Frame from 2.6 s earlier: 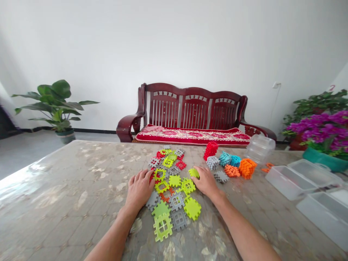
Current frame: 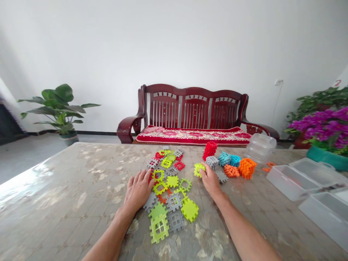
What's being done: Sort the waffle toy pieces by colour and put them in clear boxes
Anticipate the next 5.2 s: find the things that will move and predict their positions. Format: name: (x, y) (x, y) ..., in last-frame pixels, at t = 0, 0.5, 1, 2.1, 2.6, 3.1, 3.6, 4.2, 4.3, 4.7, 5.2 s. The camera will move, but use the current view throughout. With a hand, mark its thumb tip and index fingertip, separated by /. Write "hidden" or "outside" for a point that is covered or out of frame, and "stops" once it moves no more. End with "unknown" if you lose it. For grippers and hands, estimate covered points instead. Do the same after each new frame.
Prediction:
solid lime green waffle square: (172, 181) (172, 181) (172, 181) (172, 181) (172, 181) (172, 181) (172, 181) (172, 181) (172, 181) (172, 181) (185, 187)
left hand: (152, 180)/(151, 170) (166, 180)/(161, 169) (158, 164)/(157, 158) (172, 147)/(172, 153) (187, 155)/(187, 154) (168, 154)/(170, 150) (155, 165)/(154, 162) stops
right hand: (201, 170)/(200, 163) (201, 170)/(198, 165) (202, 169)/(198, 164) (202, 168)/(197, 165) (203, 167)/(198, 165) (199, 170)/(195, 165) (197, 178)/(195, 167) (200, 171)/(203, 164) (200, 171)/(203, 166) (201, 171)/(199, 168) (189, 191)/(187, 178)

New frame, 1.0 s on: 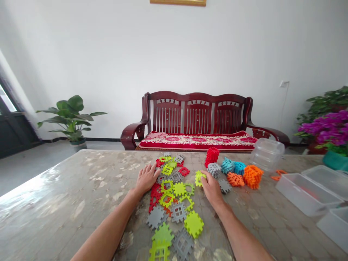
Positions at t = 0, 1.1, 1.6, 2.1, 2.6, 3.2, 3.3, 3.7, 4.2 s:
solid lime green waffle square: (179, 189) (179, 189) (179, 189) (179, 189) (179, 189) (179, 189) (179, 189) (179, 189) (183, 195)
left hand: (158, 171)/(158, 165) (173, 154)/(173, 160) (188, 162)/(189, 160) (168, 161)/(170, 157) (155, 173)/(155, 169) stops
right hand: (203, 177)/(200, 172) (203, 176)/(199, 173) (204, 175)/(199, 172) (200, 178)/(197, 173) (199, 187)/(196, 175) (201, 179)/(205, 172) (202, 180)/(205, 174) (203, 179)/(201, 176) (189, 201)/(187, 187)

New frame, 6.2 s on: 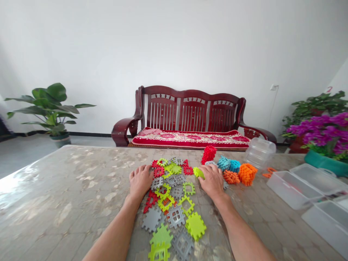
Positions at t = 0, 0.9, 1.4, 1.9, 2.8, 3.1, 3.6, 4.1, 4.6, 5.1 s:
light green waffle frame: (189, 188) (189, 188) (189, 188) (189, 188) (189, 188) (188, 189) (188, 188) (198, 181) hidden hidden
right hand: (201, 175)/(199, 169) (199, 175)/(198, 164) (199, 174)/(194, 162) (203, 176)/(198, 163) (197, 177)/(191, 172) (195, 187)/(187, 189) (198, 188)/(190, 190) (206, 182)/(198, 182) (193, 191)/(187, 188) (189, 192)/(187, 185)

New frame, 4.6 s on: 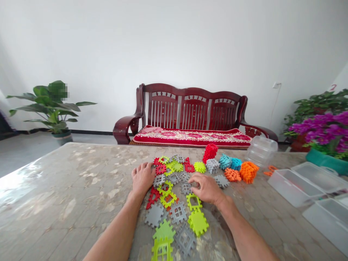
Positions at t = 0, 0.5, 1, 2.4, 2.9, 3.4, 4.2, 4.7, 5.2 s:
grey window waffle square: (186, 188) (187, 188) (190, 182) (190, 179) (215, 170) (221, 179) (220, 177) stops
right hand: (194, 188)/(188, 185) (191, 189)/(188, 182) (194, 181)/(191, 177) (192, 184)/(188, 176) (213, 173)/(217, 165) (221, 180)/(226, 173) (222, 183)/(223, 172) (212, 181)/(209, 172) (183, 180)/(183, 175)

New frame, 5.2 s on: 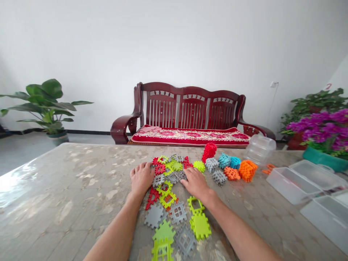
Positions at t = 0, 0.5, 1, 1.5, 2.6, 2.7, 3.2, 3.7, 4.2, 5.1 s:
grey window waffle square: (183, 175) (186, 177) (185, 178) hidden (188, 186) (188, 184) (196, 179) (220, 174) stops
grey waffle frame: (174, 178) (174, 178) (174, 178) (174, 178) (174, 178) (174, 178) (174, 178) (174, 178) (174, 178) (183, 178)
right hand: (182, 180)/(183, 174) (190, 177)/(185, 168) (189, 183)/(185, 170) (197, 178)/(192, 169) (188, 191)/(185, 179) (188, 189)/(185, 179) (196, 182)/(196, 171) (221, 174)/(225, 168) (209, 175)/(206, 171) (187, 179)/(184, 171)

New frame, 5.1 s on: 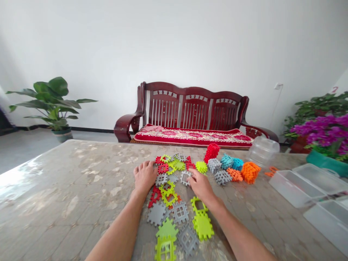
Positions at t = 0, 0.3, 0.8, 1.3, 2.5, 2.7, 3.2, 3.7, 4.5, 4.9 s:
grey waffle frame: (186, 178) (187, 181) (200, 173) (224, 174) (220, 174) stops
solid grey waffle piece: hidden hidden hidden hidden hidden hidden (177, 180) (189, 181) (191, 174) (188, 182)
right hand: (190, 178)/(186, 170) (189, 187)/(188, 174) (202, 179)/(203, 167) (225, 176)/(230, 167) (215, 176)/(216, 167) (192, 183)/(187, 178) (181, 184)/(179, 186) (192, 174)/(191, 178) (193, 178)/(189, 173) (189, 185)/(189, 187)

